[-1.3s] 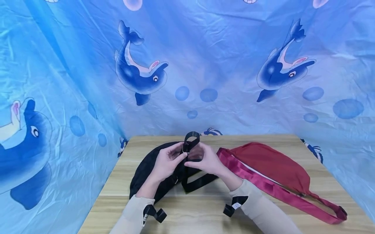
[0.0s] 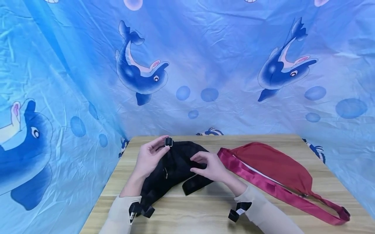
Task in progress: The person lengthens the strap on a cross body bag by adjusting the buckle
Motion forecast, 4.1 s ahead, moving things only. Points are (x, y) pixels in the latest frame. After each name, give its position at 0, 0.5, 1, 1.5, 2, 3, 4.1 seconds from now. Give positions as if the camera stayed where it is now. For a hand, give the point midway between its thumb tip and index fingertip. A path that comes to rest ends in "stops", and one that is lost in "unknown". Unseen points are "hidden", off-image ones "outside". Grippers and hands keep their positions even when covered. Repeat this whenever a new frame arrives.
left hand: (165, 143) (141, 148) (126, 187) (124, 218) (132, 206) (211, 164) (246, 170)
right hand: (187, 166) (210, 143) (233, 121) (229, 138) (224, 141) (245, 180) (263, 175)

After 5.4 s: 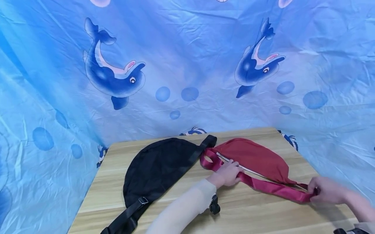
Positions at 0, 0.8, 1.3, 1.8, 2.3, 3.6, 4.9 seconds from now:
red cross body bag: (252, 160) (245, 156) (239, 155) (231, 160) (226, 162) (222, 161) (224, 166)
left hand: (241, 178) (232, 165) (240, 149) (225, 147) (213, 148) (209, 153) (210, 156)
right hand: (309, 197) (276, 148) (251, 141) (231, 146) (220, 147) (212, 150) (210, 136)

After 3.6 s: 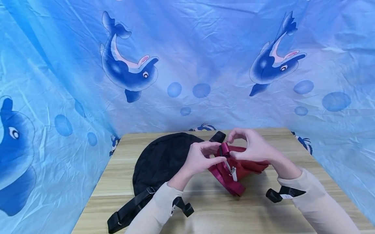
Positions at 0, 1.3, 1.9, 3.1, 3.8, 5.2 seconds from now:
red cross body bag: (241, 166) (241, 169) (240, 175) (236, 176) (240, 178) (244, 186)
left hand: (222, 153) (223, 156) (226, 159) (218, 153) (212, 149) (215, 153)
right hand: (226, 150) (224, 136) (224, 144) (222, 160) (224, 162) (218, 156)

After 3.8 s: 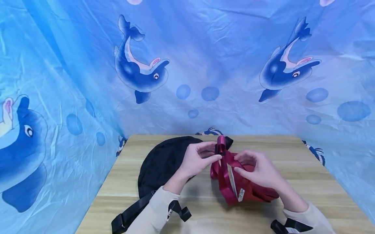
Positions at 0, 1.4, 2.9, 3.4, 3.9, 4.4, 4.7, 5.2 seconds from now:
red cross body bag: (246, 183) (250, 191) stops
left hand: (219, 151) (221, 156) (227, 161) (227, 161) (231, 165) (230, 163) (230, 163) (225, 157)
right hand: (230, 166) (224, 159) (223, 154) (224, 149) (225, 148) (228, 144) (228, 145) (232, 165)

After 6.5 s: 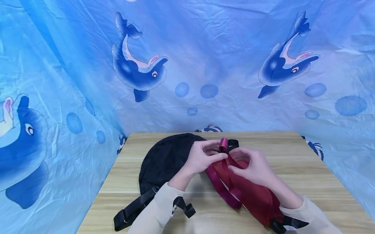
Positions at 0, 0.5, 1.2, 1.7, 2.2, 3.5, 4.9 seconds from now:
right hand: (226, 162) (228, 159) (226, 149) (222, 142) (223, 141) (232, 163) (232, 152)

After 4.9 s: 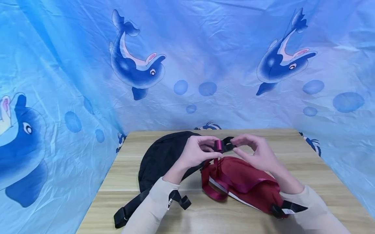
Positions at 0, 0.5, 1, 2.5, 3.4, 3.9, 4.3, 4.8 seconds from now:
left hand: (218, 148) (223, 153) (223, 151) (219, 146) (218, 146) (223, 153) stops
right hand: (230, 149) (222, 151) (221, 142) (219, 156) (221, 158) (222, 153) (222, 146) (218, 143)

